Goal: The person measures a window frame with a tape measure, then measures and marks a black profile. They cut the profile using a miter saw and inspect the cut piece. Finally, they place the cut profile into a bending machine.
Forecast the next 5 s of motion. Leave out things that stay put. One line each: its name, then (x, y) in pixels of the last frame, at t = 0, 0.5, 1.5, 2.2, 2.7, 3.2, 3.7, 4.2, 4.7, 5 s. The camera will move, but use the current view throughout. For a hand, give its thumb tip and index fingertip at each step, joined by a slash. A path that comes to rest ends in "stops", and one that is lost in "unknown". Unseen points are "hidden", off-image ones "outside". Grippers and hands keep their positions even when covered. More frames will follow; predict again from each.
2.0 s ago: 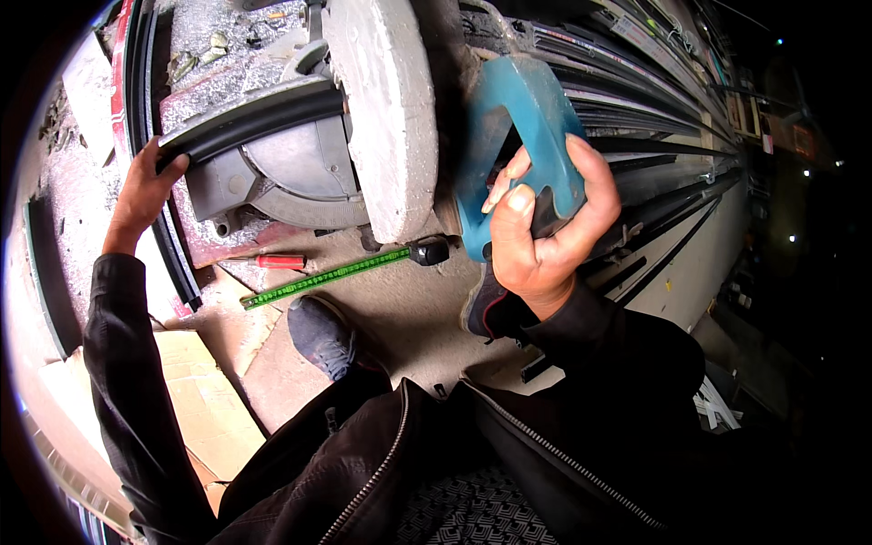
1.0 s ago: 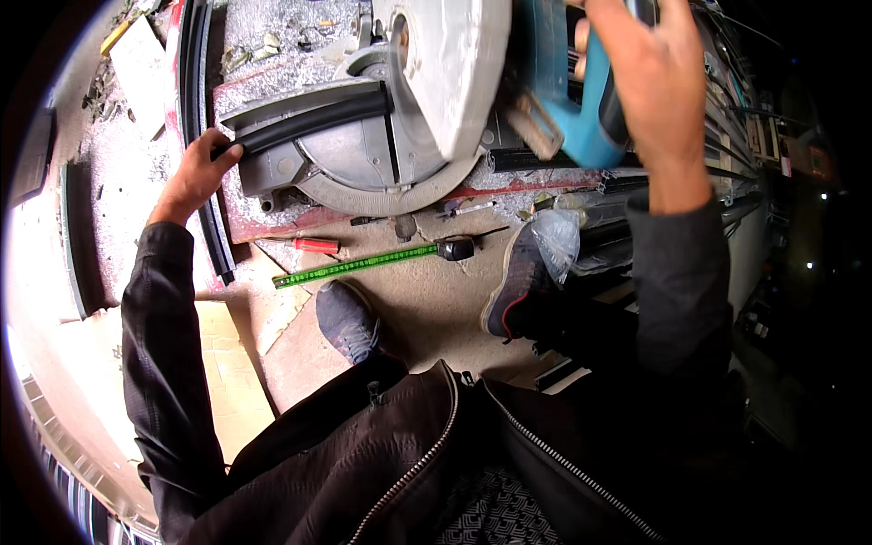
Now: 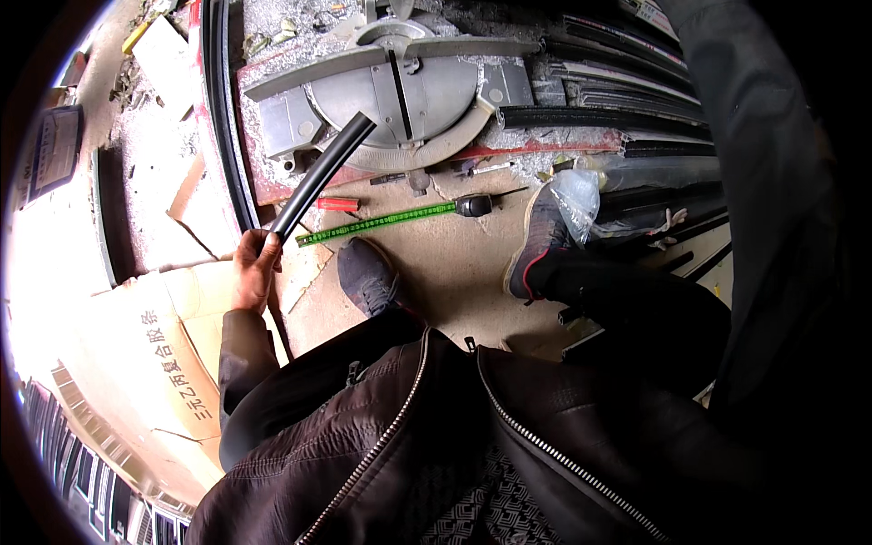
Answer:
black curved profile piece: (317, 178) (324, 143) (368, 169) (372, 182) (364, 187) (440, 311) (322, 236) (314, 255) (309, 309) (302, 218)
tape measure with green blade: (473, 206) (473, 206) (473, 206) (473, 206) (473, 206) (481, 211) (467, 203) (459, 208) (441, 207) (414, 206)
small black profile offcut: (485, 104) (485, 104) (463, 93) hidden hidden hidden hidden hidden hidden hidden
left hand: (276, 235)/(275, 242) (285, 199)/(283, 211) (326, 219)/(319, 227) (312, 243)/(304, 247) (231, 332)/(221, 311) (269, 465)/(225, 440) (191, 403)/(155, 364) (206, 387)/(166, 362) (233, 384)/(195, 362) (190, 338)/(162, 311)

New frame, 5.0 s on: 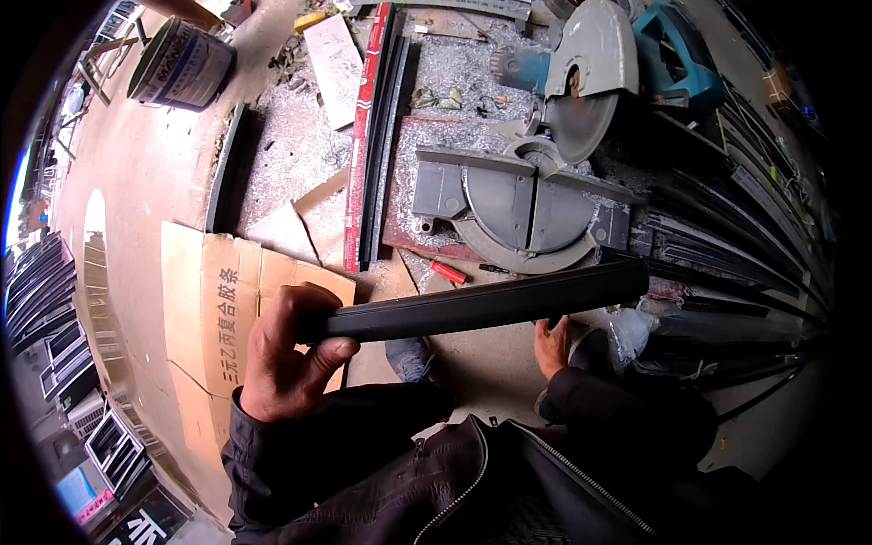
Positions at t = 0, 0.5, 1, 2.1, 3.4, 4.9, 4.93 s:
black curved profile piece: (477, 305) (440, 171) hidden hidden hidden hidden hidden
tape measure with green blade: (533, 318) (512, 342) hidden hidden hidden hidden hidden
left hand: (361, 343)/(332, 310) (272, 380)/(296, 365) unknown
right hand: (542, 319)/(563, 311) (497, 442)/(496, 426) unknown

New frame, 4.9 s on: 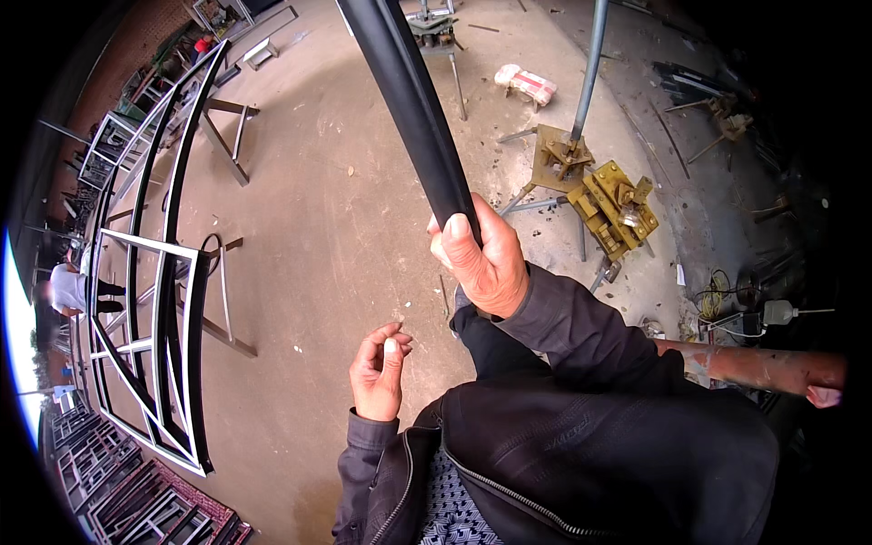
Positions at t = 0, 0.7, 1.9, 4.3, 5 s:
black curved profile piece: (417, 120) (402, 10) outside (607, 20) (613, 72)
gray metal press lever: (591, 68) (591, 68) (632, 98) hidden (645, 47)
left hand: (394, 340)/(398, 326) (434, 26)/(441, 33) outside (584, 16)/(577, 16) (596, 58)/(595, 58)
right hand: (448, 224)/(434, 230) (424, 51)/(434, 48) (666, 39)/(665, 46) (660, 23)/(663, 24) (616, 40)/(619, 43)

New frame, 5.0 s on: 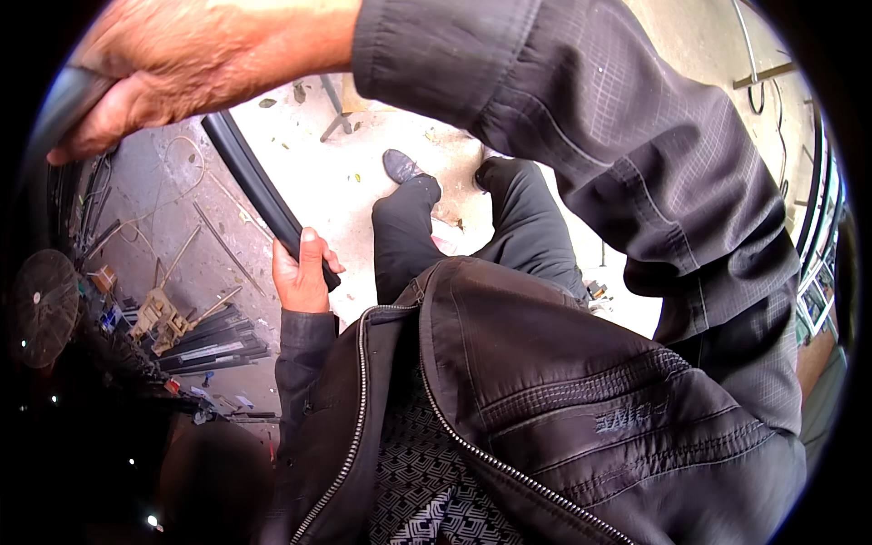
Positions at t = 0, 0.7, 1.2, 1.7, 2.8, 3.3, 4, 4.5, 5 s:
black curved profile piece: (267, 195) (312, 63) (357, 31) (433, 56) (470, 64) (440, 69) (404, 70) (383, 71) (414, 46)
black grooved profile piece: hidden hidden hidden hidden hidden (453, 77) (454, 64) (440, 55) (449, 71)
gray metal press lever: (65, 109) hidden hidden outside stops
left hand: (309, 226)/(313, 234) (353, 89)/(352, 101) (406, 79)/(395, 82) (447, 110)/(446, 88) (457, 92)/(472, 92) (437, 98)/(445, 89) (404, 97)/(416, 91) (388, 98)/(398, 93) (416, 101)/(403, 77)
right hand: (159, 87)/(146, 33) outside (505, 3)/outside (440, 71)/(419, 58) (460, 60)/(460, 61) (440, 67)/(439, 68) (439, 54)/(467, 48) (431, 56)/(448, 37) (443, 47)/(451, 21)

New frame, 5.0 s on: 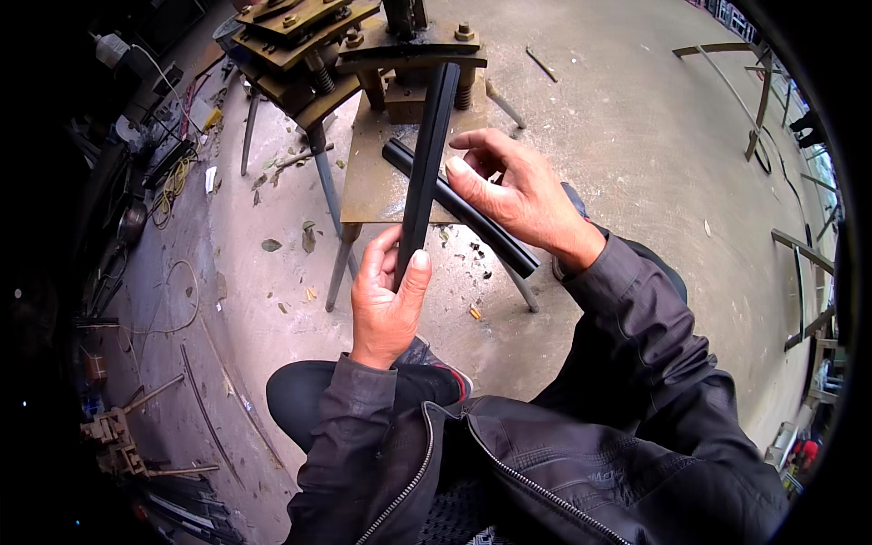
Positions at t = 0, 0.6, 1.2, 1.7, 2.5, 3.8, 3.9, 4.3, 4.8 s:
black curved profile piece: (424, 180) (515, 160) (510, 138) (529, 72) (551, 93) (475, 107) (487, 123) (462, 194) (452, 191)
left hand: (426, 255)/(411, 226) (394, 210)/(376, 169) (334, 156)/(370, 155) (270, 106)/(319, 97) (312, 121)/(328, 104) (367, 209)/(350, 201) (395, 230)/(369, 213) (438, 284)/(421, 270) (442, 270)/(434, 274)
right hand: (458, 169)/(466, 145) (659, 151)/(623, 146) (658, 152)/(616, 145) (709, 125)/(648, 110) (717, 141)/(654, 132) (651, 51)/(610, 46) (650, 50)/(612, 45) (524, 103)/(501, 118) (499, 106)/(479, 126)

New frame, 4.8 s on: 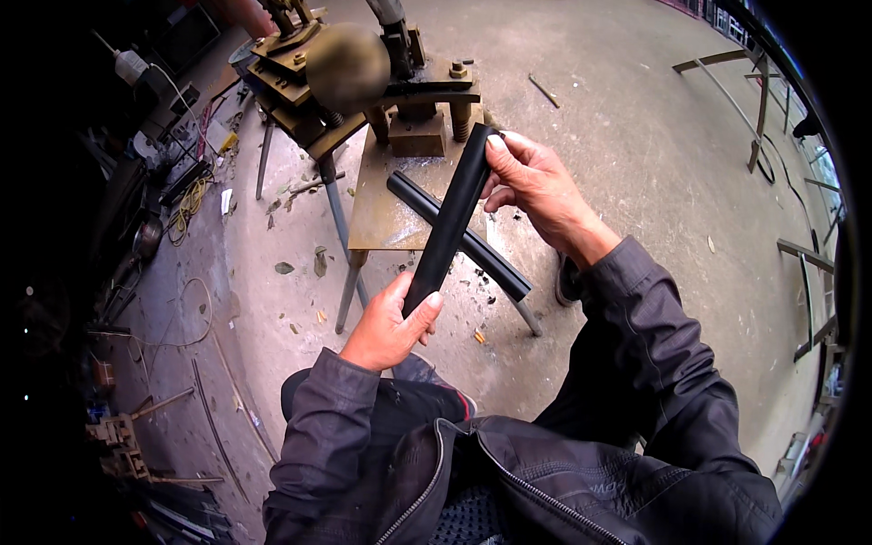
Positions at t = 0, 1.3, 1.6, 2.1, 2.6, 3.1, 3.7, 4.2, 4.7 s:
black curved profile piece: (448, 222) (389, 224) (389, 227) (384, 230) (405, 226) (420, 224) (420, 219) (413, 218) (410, 216)
black grooved profile piece: (463, 240) (473, 230) (503, 222) (519, 220) (544, 288) (542, 323) (534, 316) stops
left hand: (440, 295)/(433, 299) (398, 270)/(398, 280) (401, 272)/(399, 283) (398, 272)/(397, 282) (413, 265)/(411, 274) (430, 265)/(425, 274) (424, 266)/(417, 270) (414, 267)/(407, 268) (408, 268)/(402, 266)
right hand: (489, 143)/(473, 161) (499, 262)/(495, 225) (519, 251)/(524, 214) (525, 241)/(538, 215) (535, 296)/(552, 291) (543, 308)/(556, 304) (451, 186)/(461, 200) (410, 177)/(423, 198) (406, 178)/(418, 198)

